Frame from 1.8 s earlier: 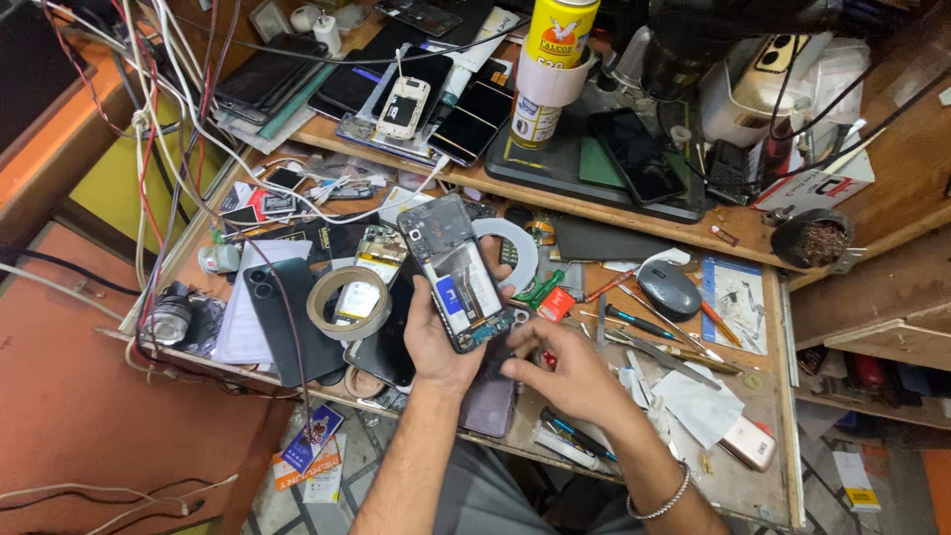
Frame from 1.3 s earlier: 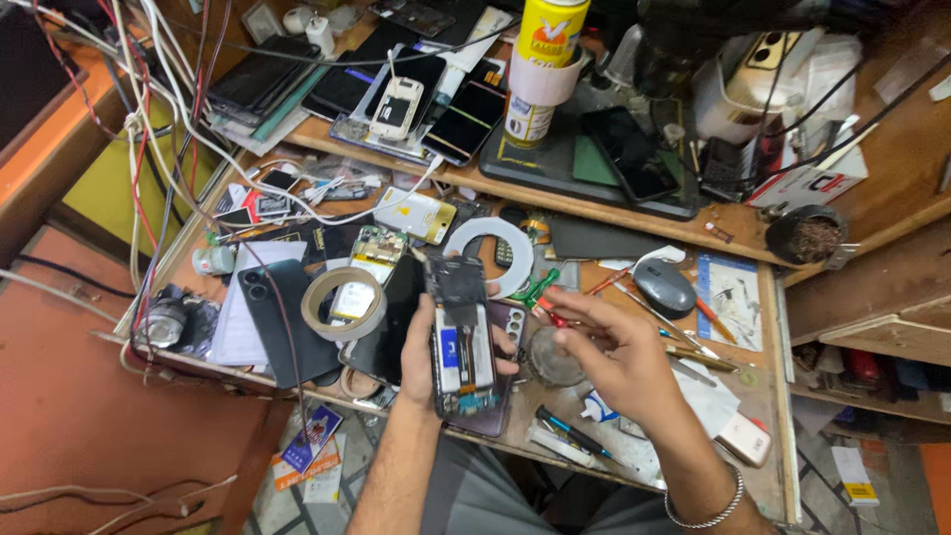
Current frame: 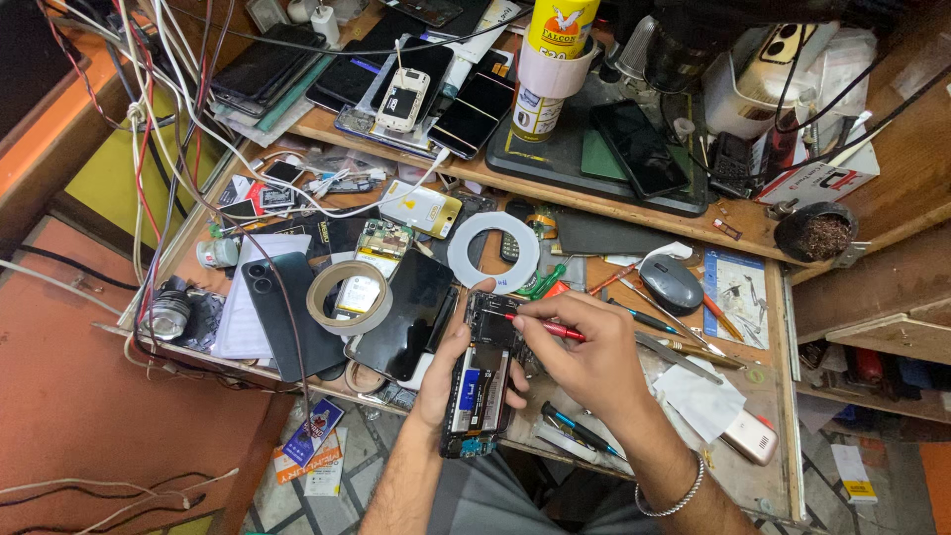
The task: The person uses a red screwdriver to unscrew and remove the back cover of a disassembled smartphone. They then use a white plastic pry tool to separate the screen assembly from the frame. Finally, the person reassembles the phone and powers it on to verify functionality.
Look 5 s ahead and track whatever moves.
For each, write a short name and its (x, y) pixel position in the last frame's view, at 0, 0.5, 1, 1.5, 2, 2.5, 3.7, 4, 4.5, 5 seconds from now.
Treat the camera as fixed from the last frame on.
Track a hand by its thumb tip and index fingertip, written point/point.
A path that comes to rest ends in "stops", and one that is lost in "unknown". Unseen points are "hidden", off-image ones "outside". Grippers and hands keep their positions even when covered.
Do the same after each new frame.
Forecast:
opened smartphone: (478, 376) (478, 378) (475, 385) (477, 384) (473, 384) (468, 382) (473, 387) (477, 390) (497, 342) (488, 344)
red screwdriver: (553, 328) (550, 329) (547, 329) (547, 334) (524, 327) hidden (548, 326) (553, 314) (541, 317) (539, 314)
left hand: (465, 325)/(489, 287) (472, 331)/(490, 288) (488, 334)/(503, 291) (486, 336)/(499, 293) (482, 333)/(499, 293) (467, 330)/(489, 284) (492, 349)/(497, 294) (494, 347)/(516, 315) (483, 345)/(511, 318) (479, 341)/(496, 314)
right hand: (524, 323)/(523, 311) (524, 338)/(516, 318) (537, 332)/(532, 291) (526, 335)/(528, 317) (526, 331)/(523, 315) (532, 338)/(531, 321) (512, 344)/(517, 319) (516, 347)/(534, 316) (521, 362)/(532, 315) (512, 353)/(534, 316)

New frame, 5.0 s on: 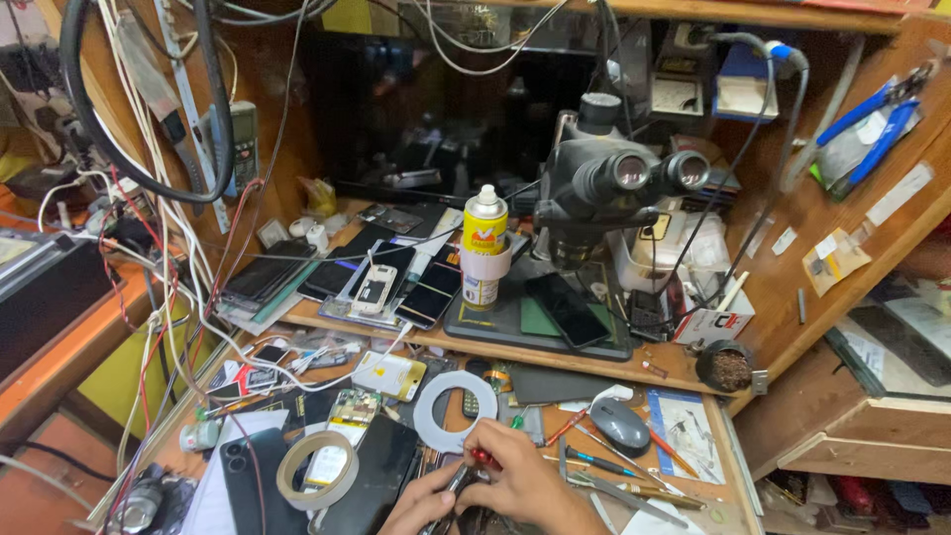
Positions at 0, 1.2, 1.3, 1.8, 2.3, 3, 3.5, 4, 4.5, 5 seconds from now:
opened smartphone: (446, 495) outside outside (424, 530) (407, 508) (411, 503) (411, 511) (415, 523) (420, 523) (429, 525)
red screwdriver: (481, 456) (486, 455) (485, 453) (474, 447) (518, 447) (591, 418) (499, 453) (497, 455) (496, 465) (502, 477)
black plastic inner phone cover: hidden (457, 485) (456, 484) (459, 476) (436, 459) (428, 450) (431, 459) (439, 476) (437, 494) (446, 500)
left hand: (442, 494)/(461, 465) (456, 494)/(477, 457) (456, 492)/(473, 458) (451, 479)/(478, 466) (406, 445)/(453, 428) (396, 440)/(453, 417) (397, 456)/(458, 426) (406, 490)/(464, 442) outside/(460, 453) outside/(460, 471)
right hand: (461, 498)/(476, 459) (463, 489)/(478, 457) (466, 486)/(474, 452) (461, 496)/(475, 449) (482, 420)/(495, 397) (588, 425)/(574, 404) (453, 481)/(470, 446) (452, 487)/(477, 455) (455, 500)/(477, 470) (459, 511)/(481, 477)

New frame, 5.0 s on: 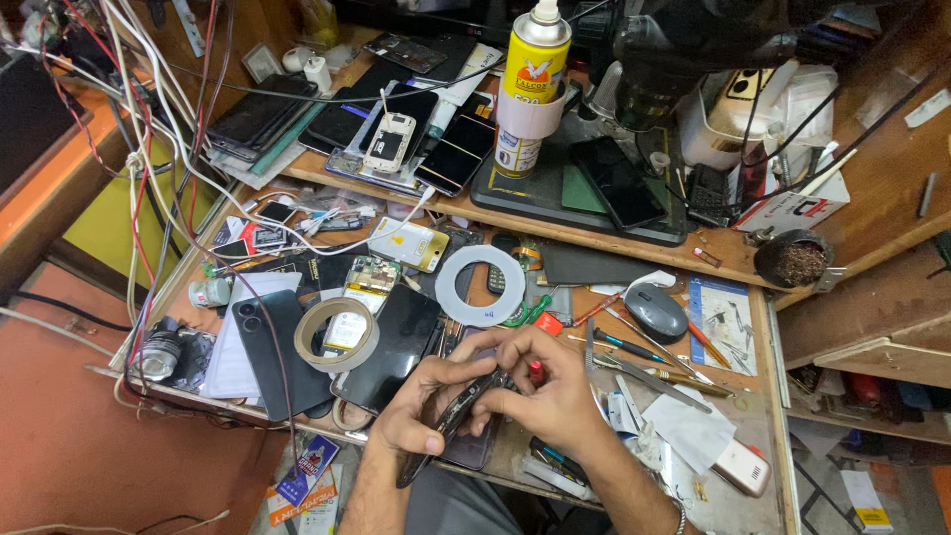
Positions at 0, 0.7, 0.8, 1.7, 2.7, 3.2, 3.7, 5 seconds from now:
opened smartphone: (453, 416) (453, 419) (454, 417) (475, 373) (501, 399) (475, 388) stops
red screwdriver: (535, 372) (537, 375) (535, 374) (547, 340) (585, 375) (539, 326) (542, 313) (538, 304)
black plastic inner phone cover: (473, 392) (473, 396) (474, 395) (487, 351) (511, 389) (489, 345) (493, 333) (482, 330)
left hand: (429, 442)/(489, 364) (433, 448)/(497, 372) (433, 442)/(497, 367) (453, 395)/(506, 322) (492, 461)/(523, 362) (462, 347)/(506, 360) (453, 330)/(516, 359) (446, 320)/(512, 349)
right hand: (485, 401)/(512, 371) (494, 394)/(520, 372) (491, 394)/(519, 373) (488, 368)/(520, 328) (521, 388)/(552, 364) (496, 353)/(521, 324) (501, 347)/(525, 319) (504, 309)/(515, 310)

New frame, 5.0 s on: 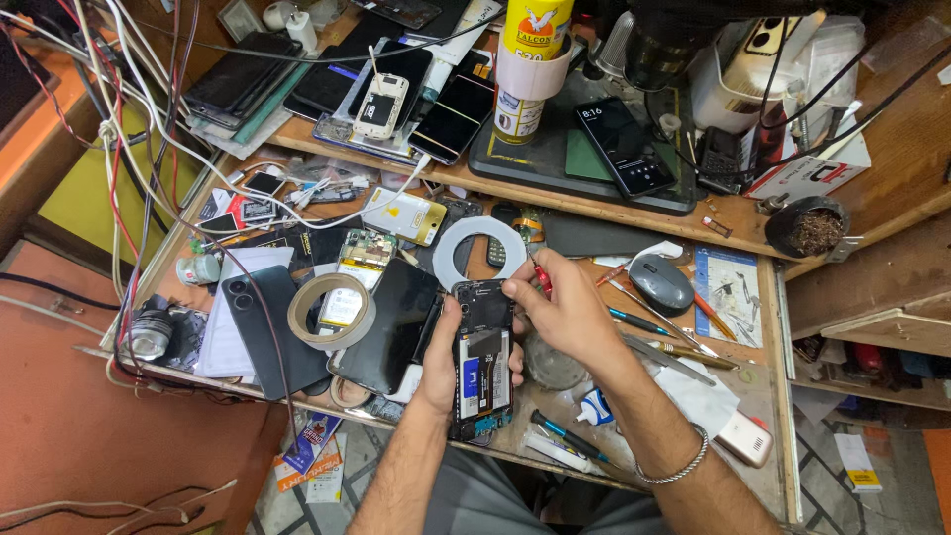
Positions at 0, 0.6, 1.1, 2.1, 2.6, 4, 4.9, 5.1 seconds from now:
opened smartphone: (481, 360) (491, 320) (525, 326) (502, 320) (508, 329) (515, 337) (519, 338) (524, 339)
red screwdriver: (542, 278) (566, 337) (598, 370) (653, 332) stops
silver-white pry tool: hidden hidden hidden (595, 350) (610, 355) (606, 287) (606, 288) (598, 263)
black plastic inner phone cover: (483, 306) (475, 277) (492, 297) (473, 288) (477, 297) (490, 306) (498, 311) (502, 313)
left hand: (445, 296)/(515, 325) (437, 281)/(440, 243) (531, 345)/(474, 268) (505, 321)/(452, 250) (511, 335)/(462, 264) (524, 344)/(487, 276) (533, 348)/(502, 288) (540, 352)/(507, 289)
right hand: (507, 283)/(519, 285) (508, 347)/(516, 340) (542, 360)/(547, 339) (604, 386)/(608, 378) (638, 394)/(658, 393) (541, 308)/(541, 297) (541, 310)/(539, 304) (550, 301)/(549, 296)

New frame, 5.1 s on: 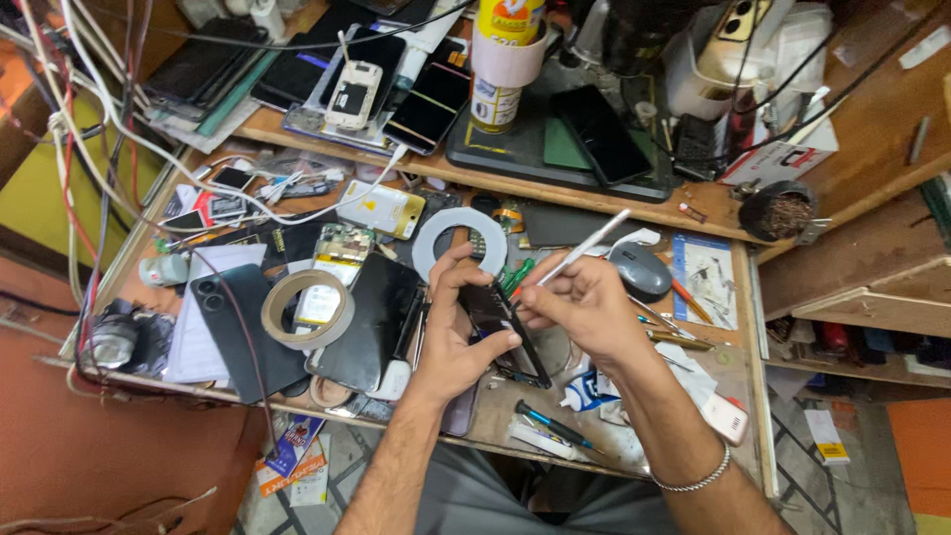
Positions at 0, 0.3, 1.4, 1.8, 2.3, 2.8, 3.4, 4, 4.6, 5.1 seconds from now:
opened smartphone: (505, 330) (502, 327) (507, 331) (508, 324) (505, 327) (510, 322) (527, 316) (490, 297) (482, 299) (480, 297)
silver-white pry tool: (576, 251) (591, 278) (595, 256) (544, 303) (541, 314) stops
black plastic inner phone cover: (483, 305) (479, 301) (476, 303) (473, 297) (464, 294) (437, 296) (466, 316) (540, 341) hidden hidden
left hand: (522, 342)/(487, 280) (517, 336)/(480, 274) (514, 338)/(472, 272) (505, 321)/(465, 264) (479, 301)/(462, 270) (417, 285)/(433, 242) (440, 286)/(438, 242) (450, 282)/(486, 255) (410, 270)/(489, 247) (410, 273)/(483, 247)
right hand: (530, 291)/(529, 286) (528, 297)/(526, 289) (564, 277)/(553, 273) (562, 322)/(579, 293) (512, 357)/(524, 352) (532, 326)/(520, 333) (557, 331)/(537, 329) (552, 311)/(545, 311) (538, 331)/(538, 317) (530, 356)/(531, 342)

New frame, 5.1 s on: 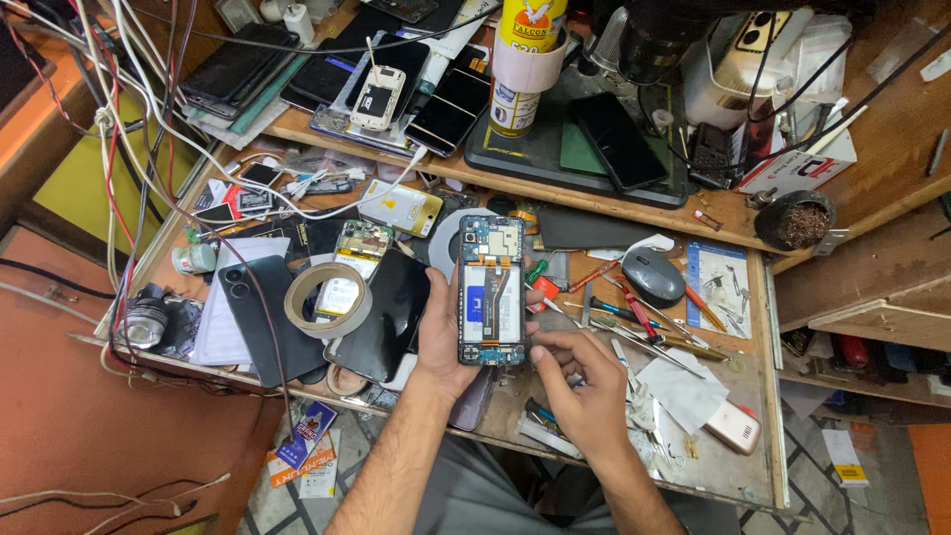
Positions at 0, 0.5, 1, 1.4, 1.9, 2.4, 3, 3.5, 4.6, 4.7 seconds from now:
opened smartphone: (492, 291) (498, 295) (497, 297) (496, 290) (524, 286) (541, 296) (530, 283) (537, 283) (540, 291) (540, 292)
left hand: (425, 265)/(496, 243) (446, 269)/(519, 260) (527, 319)/(515, 258) (546, 327)/(472, 241) (486, 279)/(491, 250) (511, 297)/(514, 256) (468, 272)/(503, 243) stops
right hand: (539, 351)/(541, 338) (538, 337)/(529, 321) (529, 342)/(521, 327) (555, 322)/(529, 313) (559, 315)/(543, 296) (582, 294)/(550, 286) (520, 349)/(544, 271) (530, 350)/(545, 274) (570, 319)/(553, 276) (577, 319)/(554, 275)

